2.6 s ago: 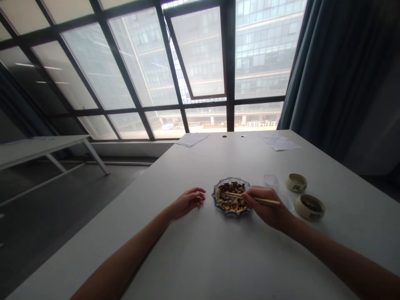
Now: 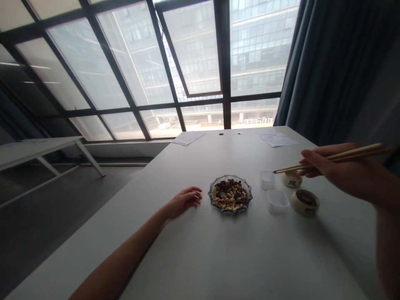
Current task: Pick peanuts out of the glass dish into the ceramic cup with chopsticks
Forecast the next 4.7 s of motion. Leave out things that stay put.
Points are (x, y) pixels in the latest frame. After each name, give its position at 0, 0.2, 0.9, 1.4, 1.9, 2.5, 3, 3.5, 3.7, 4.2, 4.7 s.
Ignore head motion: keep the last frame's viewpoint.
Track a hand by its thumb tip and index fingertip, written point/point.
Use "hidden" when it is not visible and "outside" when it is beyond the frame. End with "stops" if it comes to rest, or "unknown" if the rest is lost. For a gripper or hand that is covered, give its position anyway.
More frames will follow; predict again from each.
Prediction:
pair of wooden chopsticks: (325, 160) (348, 163) (314, 168) (317, 162) (254, 188) (246, 194) (245, 194) (251, 185) (289, 167) (342, 170) (301, 158)
right hand: (298, 153)/(298, 162) (320, 155)/(324, 166) (292, 172)/(308, 178) (293, 160)/(308, 167) (237, 188)/(240, 197) (232, 194)/(234, 203) (232, 192)/(233, 201) (239, 182)/(241, 192) (268, 162)/(265, 169) (315, 168)/(321, 177) (283, 153)/(277, 163)

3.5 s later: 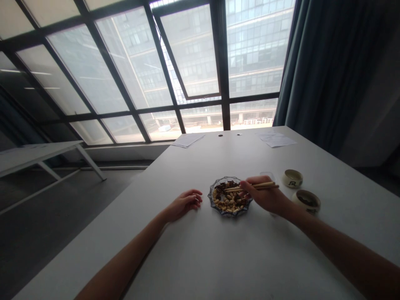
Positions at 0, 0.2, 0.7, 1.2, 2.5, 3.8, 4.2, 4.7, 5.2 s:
pair of wooden chopsticks: (252, 187) (290, 168) (344, 170) (302, 159) (257, 184) (332, 159) (252, 185) (249, 192) (248, 196)
right hand: (240, 184)/(242, 194) (268, 164)/(265, 171) (316, 168)/(323, 178) (283, 154)/(278, 164) (244, 181)/(245, 189) (305, 155)/(312, 162) (243, 182)/(242, 190) (236, 190)/(238, 199) (236, 194)/(239, 206)

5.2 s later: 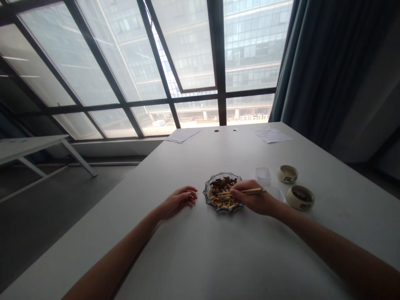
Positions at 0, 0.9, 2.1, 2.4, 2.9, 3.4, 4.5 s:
pair of wooden chopsticks: (244, 193) (340, 154) (246, 187) (244, 192) (243, 180) (244, 184) (264, 203)
right hand: (231, 191)/(235, 203) (308, 149)/(307, 156) (234, 187)/(237, 197) (233, 191)/(236, 200) (228, 180)/(233, 192) (231, 181)/(237, 194) (264, 190)/(255, 196)

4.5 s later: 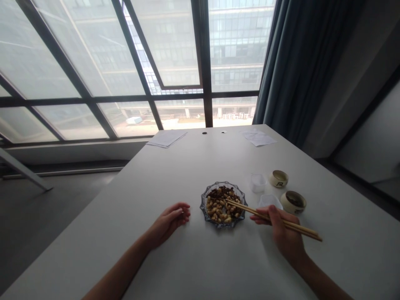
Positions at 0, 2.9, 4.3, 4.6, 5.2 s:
pair of wooden chopsticks: (270, 218) (247, 205) (244, 197) (253, 188) (245, 195)
right hand: (269, 205)/(258, 210) (234, 195)/(243, 213) (233, 187)/(246, 203) (240, 180)/(251, 196) (234, 188)/(244, 202)

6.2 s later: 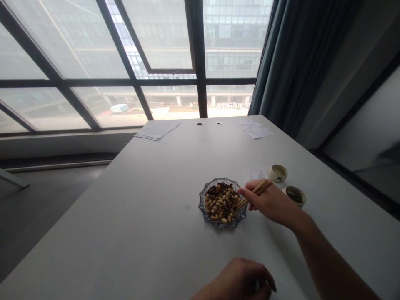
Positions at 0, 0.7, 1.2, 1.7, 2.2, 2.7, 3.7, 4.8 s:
pair of wooden chopsticks: (253, 194) (253, 193) (251, 194) (260, 193) (261, 194) (252, 197) (255, 196) (320, 176)
left hand: (261, 296)/(279, 296) (260, 294)/(277, 294) (259, 294)/(277, 294) (258, 293)/(275, 293) (259, 295)/(276, 295) (259, 295)/(277, 294) (258, 294)/(277, 295) (255, 288)/(275, 293)
right hand: (238, 190)/(249, 203) (236, 190)/(249, 201) (237, 189)/(247, 202) (245, 187)/(255, 202) (244, 191)/(255, 205) (236, 194)/(250, 207) (241, 192)/(250, 205) (304, 168)/(307, 174)

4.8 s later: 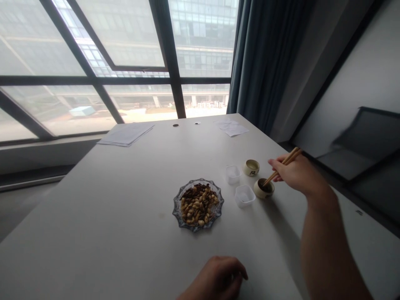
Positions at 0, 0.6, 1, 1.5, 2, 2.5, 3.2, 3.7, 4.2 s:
pair of wooden chopsticks: (281, 167) (279, 161) (227, 186) (226, 187) (223, 188) (230, 185) stops
right hand: (268, 161)/(272, 167) (263, 155)/(267, 164) (215, 185)/(224, 197) (212, 183)/(219, 194) (209, 187)/(218, 198) (215, 182)/(225, 194) (213, 189)/(220, 199) (212, 188)/(222, 198) (214, 181)/(222, 194)

